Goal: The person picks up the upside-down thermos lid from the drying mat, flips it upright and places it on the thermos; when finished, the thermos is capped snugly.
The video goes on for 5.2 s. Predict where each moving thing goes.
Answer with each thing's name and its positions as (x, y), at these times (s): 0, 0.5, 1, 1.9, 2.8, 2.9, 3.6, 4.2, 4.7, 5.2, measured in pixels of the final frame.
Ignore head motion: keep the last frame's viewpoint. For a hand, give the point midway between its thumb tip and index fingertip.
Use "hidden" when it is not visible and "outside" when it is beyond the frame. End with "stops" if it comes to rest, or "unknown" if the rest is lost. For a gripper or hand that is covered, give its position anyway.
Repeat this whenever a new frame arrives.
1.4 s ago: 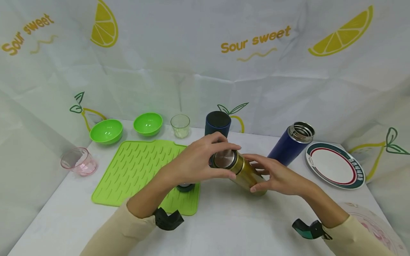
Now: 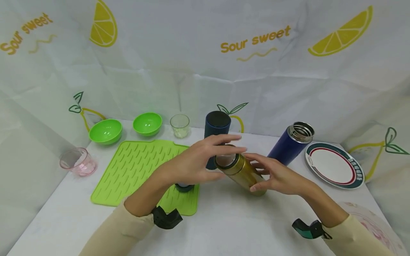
gold thermos: (247, 176) (248, 176) (247, 178) (246, 156) (243, 149) (243, 149) (247, 147) stops
gold lid with silver top: (228, 160) (228, 161) (227, 162) (253, 130) (256, 124) stops
blue and black thermos lid: (184, 186) (184, 186) (184, 186) (184, 186) (184, 181) (184, 180) (183, 179) (204, 173) (234, 168) (237, 169)
left hand: (241, 165) (241, 170) (238, 173) (189, 163) (189, 180) (189, 181) (189, 181) (210, 175) (237, 169) (240, 168)
right hand: (250, 172) (249, 173) (248, 174) (256, 151) (254, 145) (254, 145) (259, 147) (276, 160) (251, 171) (249, 173)

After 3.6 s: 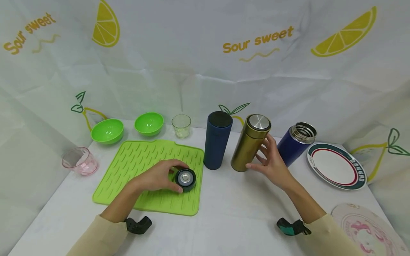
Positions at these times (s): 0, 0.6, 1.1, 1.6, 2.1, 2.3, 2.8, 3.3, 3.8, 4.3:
blue and black thermos lid: (185, 179) (207, 174) (236, 169) (239, 169) (237, 168) (238, 166) (239, 166) (238, 166) (237, 167) (228, 169)
left hand: (191, 181) (211, 175) (239, 170) (242, 169) (240, 163) (240, 166) (241, 166) (241, 169) (242, 175) (232, 177)
right hand: (261, 147) (278, 161) (252, 171) (251, 173) (250, 173) (252, 171) (252, 168) (251, 171) (250, 174) (313, 146)

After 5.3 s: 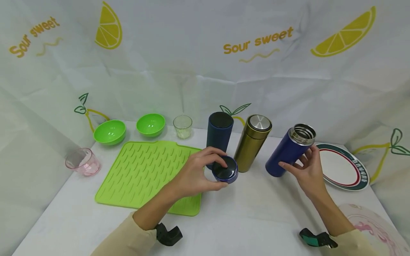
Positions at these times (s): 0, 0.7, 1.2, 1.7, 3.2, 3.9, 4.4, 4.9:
blue and black thermos lid: (225, 169) (234, 161) (248, 159) (249, 163) (248, 168) stops
blue thermos with steel rim: (289, 151) (279, 169) (269, 182) stops
left hand: (231, 177) (238, 170) (253, 166) (254, 171) (262, 175) (262, 172) (265, 172) (261, 173)
right hand: (296, 152) (286, 171) (272, 179) (270, 179) stops

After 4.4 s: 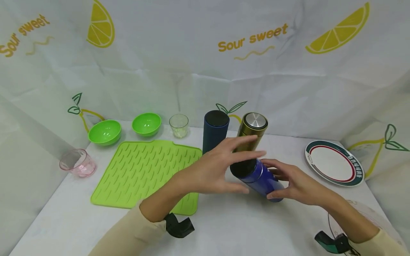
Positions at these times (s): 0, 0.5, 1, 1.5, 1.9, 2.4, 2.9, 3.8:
left hand: (261, 170) (257, 172) (258, 168) (257, 171) (259, 171) (257, 171) (254, 180) (255, 182)

